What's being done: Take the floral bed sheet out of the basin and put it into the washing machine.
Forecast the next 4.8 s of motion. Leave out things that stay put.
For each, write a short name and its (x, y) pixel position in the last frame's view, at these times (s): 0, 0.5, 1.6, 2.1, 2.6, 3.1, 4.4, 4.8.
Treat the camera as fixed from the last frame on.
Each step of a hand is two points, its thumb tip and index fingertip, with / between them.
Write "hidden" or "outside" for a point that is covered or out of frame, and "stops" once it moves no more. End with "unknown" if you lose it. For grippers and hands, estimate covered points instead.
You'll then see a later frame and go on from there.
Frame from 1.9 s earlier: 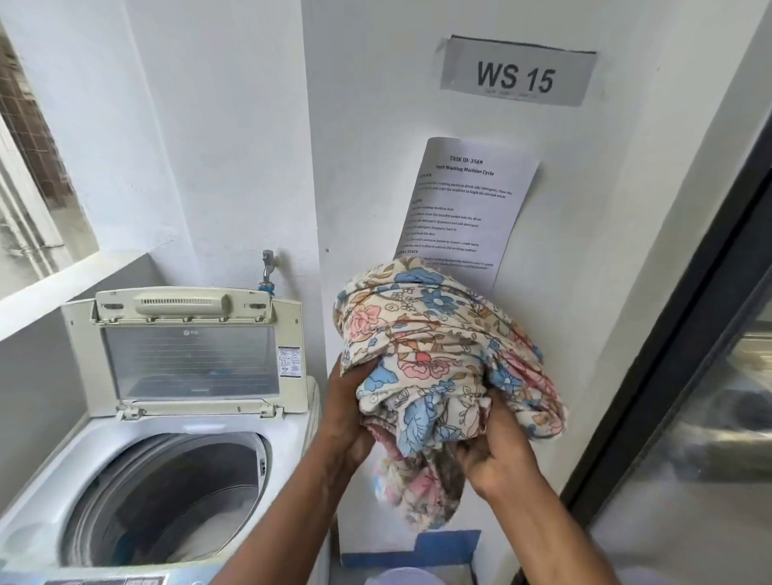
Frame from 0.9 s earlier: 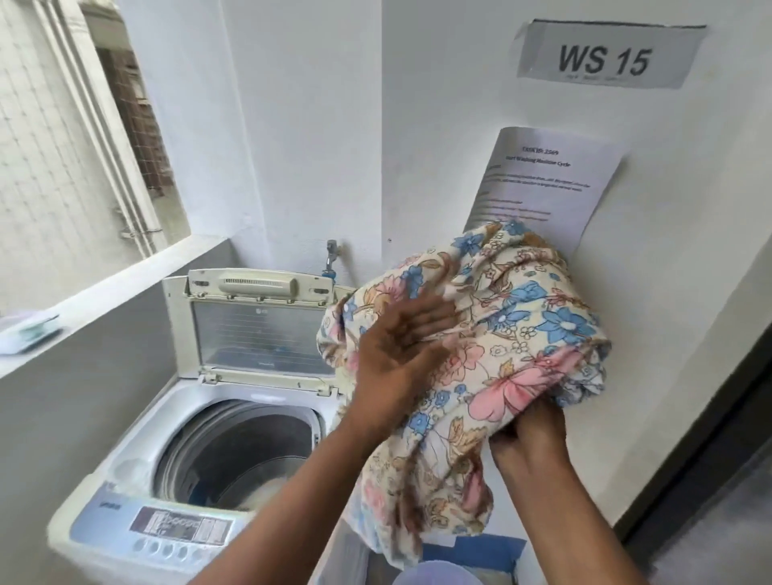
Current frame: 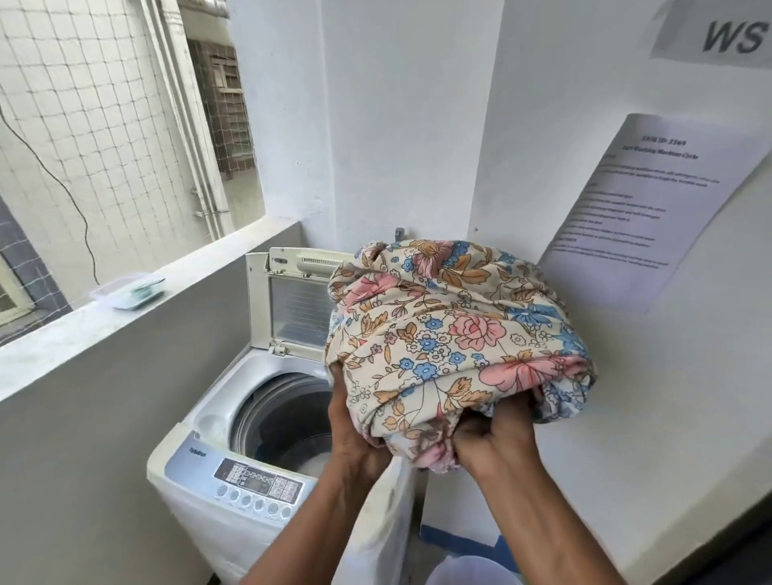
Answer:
floral bed sheet: (456, 344) (292, 320) (296, 399) (306, 440) (310, 459) (310, 458) (312, 451) (312, 451)
left hand: (343, 361)/(397, 354) (237, 326)/(256, 324) (275, 403)/(283, 401) (284, 441)/(283, 439) (294, 455)/(289, 458) (286, 449)/(279, 437) (270, 372)/(275, 375) (283, 363)/(288, 363)
right hand: (492, 357)/(469, 352) (402, 365)/(388, 353) (315, 406)/(336, 395) (327, 442)/(344, 436) (336, 447)/(354, 447) (345, 469)/(360, 436) (305, 380)/(324, 383) (304, 367)/(323, 370)

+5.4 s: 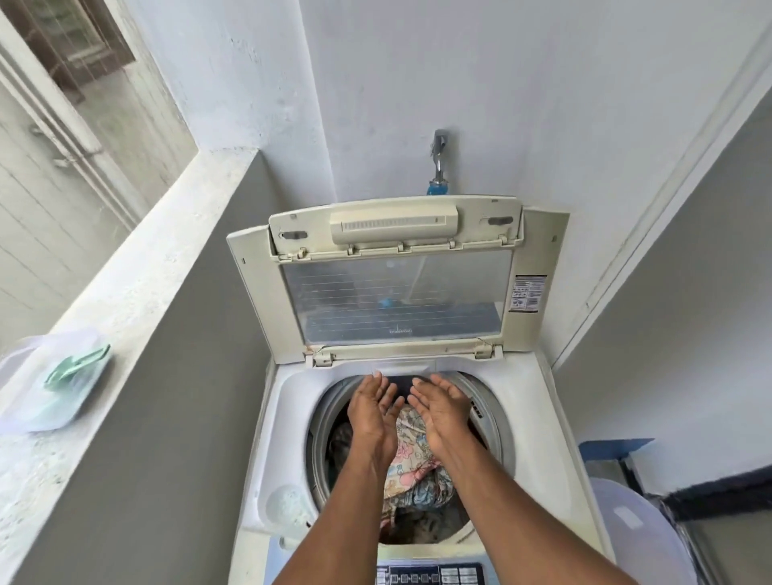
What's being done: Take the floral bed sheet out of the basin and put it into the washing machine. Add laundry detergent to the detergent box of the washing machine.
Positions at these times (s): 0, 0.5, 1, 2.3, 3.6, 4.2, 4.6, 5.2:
white detergent drawer: (404, 369) (404, 369) (401, 366) (400, 368) (371, 430) stops
left hand: (380, 382)/(379, 378) (387, 390)/(383, 379) (397, 379)/(393, 381) (398, 401)/(391, 400) (308, 417)/(306, 417) (51, 358)/(28, 350) outside (65, 389)/outside
right hand: (413, 387)/(426, 379) (406, 374)/(416, 376) (405, 374)/(410, 373) (409, 397)/(410, 394) (372, 390)/(381, 379) (124, 313)/(140, 300) (29, 375)/(66, 333) (73, 359)/(64, 354)

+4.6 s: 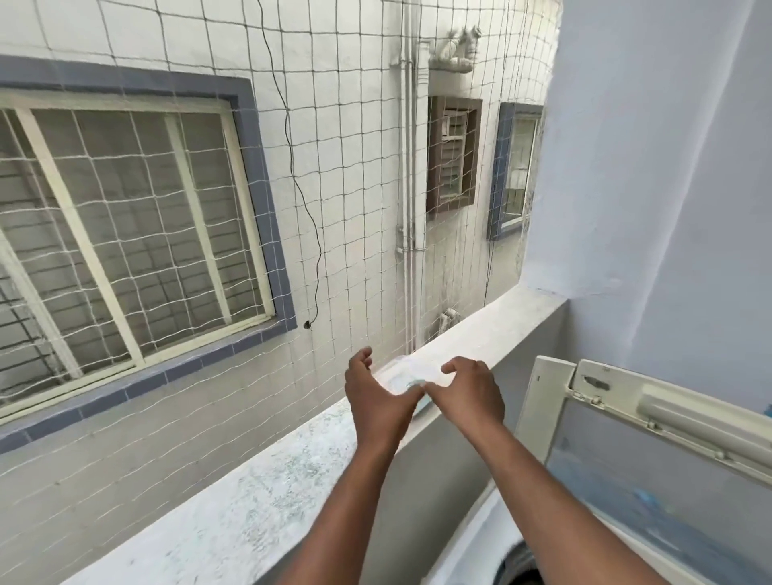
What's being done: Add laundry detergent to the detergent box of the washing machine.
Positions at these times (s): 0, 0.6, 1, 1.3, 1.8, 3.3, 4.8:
green detergent scoop: (416, 386) (424, 385) (430, 381) (427, 391) (412, 398) (544, 422) outside
left hand: (426, 381)/(373, 348) (433, 400)/(367, 361) (431, 407)/(372, 357) (434, 404)/(375, 356) (432, 408)/(373, 355) (519, 442)/(485, 408) outside/(604, 570)
right hand: (425, 382)/(444, 369) (438, 385)/(436, 379) (445, 379)/(442, 377) (442, 394)/(443, 391) (433, 395)/(426, 401) (574, 444)/(566, 431) outside

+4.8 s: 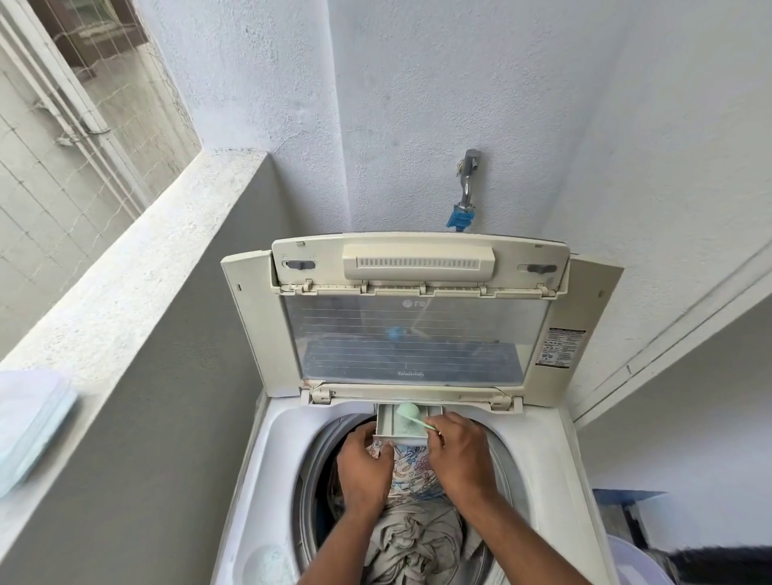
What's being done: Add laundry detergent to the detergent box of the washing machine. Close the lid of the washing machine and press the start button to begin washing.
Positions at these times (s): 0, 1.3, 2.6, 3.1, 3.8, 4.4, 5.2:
green detergent scoop: (413, 415) (402, 411) outside (23, 426) stops
left hand: (390, 446)/(378, 425) (356, 436)/(338, 421) outside outside (135, 409)/(55, 372) (360, 432)/(327, 348) (387, 455)/(373, 411)
right hand: (432, 440)/(425, 421) (415, 448)/(427, 433) outside/(16, 428) outside/(46, 425) (207, 360)/(239, 344) (398, 402)/(434, 351) (438, 459)/(450, 409)

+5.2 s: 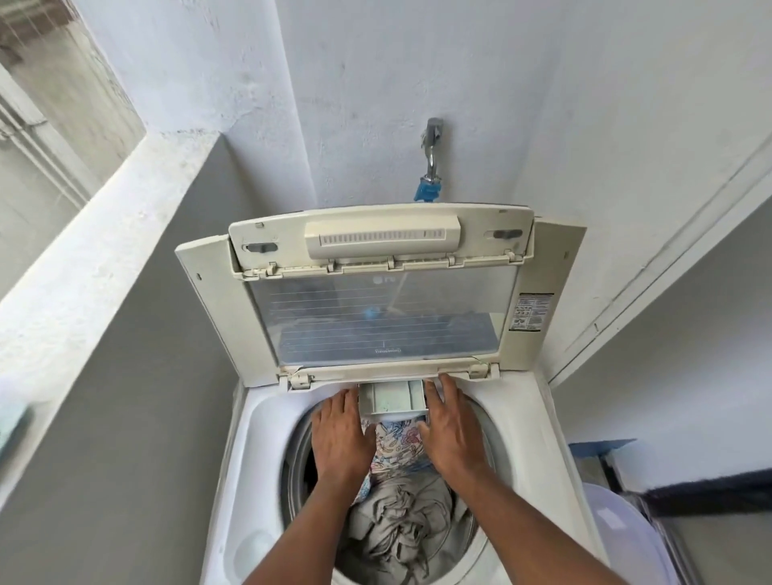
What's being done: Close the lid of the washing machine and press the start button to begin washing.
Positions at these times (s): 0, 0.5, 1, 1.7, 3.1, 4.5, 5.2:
white detergent drawer: (393, 400) (394, 400) (393, 390) (391, 385) (403, 412) hidden hidden
washing machine lid: (384, 305) (384, 305) (384, 305) (384, 305) (385, 308) (390, 371) (398, 441)
left hand: (370, 432)/(354, 391) (370, 436)/(362, 396) (362, 408)/(359, 383) (355, 405)/(361, 380) (382, 249)/(364, 175) (366, 426)/(378, 369) (360, 566)/(384, 533)
right hand: (421, 431)/(430, 382) (422, 431)/(427, 392) (417, 407)/(426, 380) (417, 395)/(426, 365) (406, 255)/(410, 178) (429, 427)/(402, 365) (453, 577)/(410, 524)

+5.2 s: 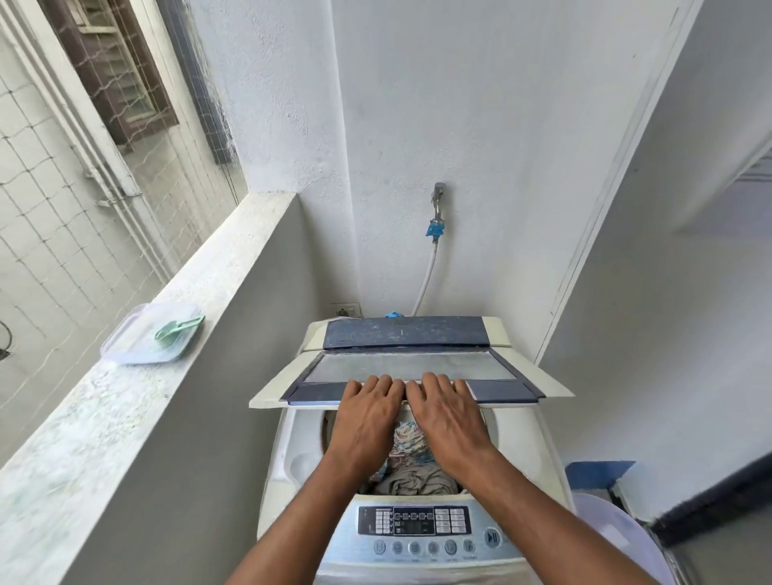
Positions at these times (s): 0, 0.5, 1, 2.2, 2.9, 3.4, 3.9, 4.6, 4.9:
washing machine lid: (410, 368) (410, 397) (409, 407) stops
left hand: (385, 422)/(400, 402) (389, 487)/(401, 464) (391, 501)/(404, 476) (391, 514)/(372, 454) (381, 567)/(332, 469) stops
right hand: (442, 432)/(416, 396) (407, 475)/(417, 461) (434, 516)/(419, 479) (406, 511)/(415, 466) (453, 543)/(458, 491) (484, 568)/(491, 523) (499, 576)/(505, 525) outside/(510, 522) outside/(509, 507)

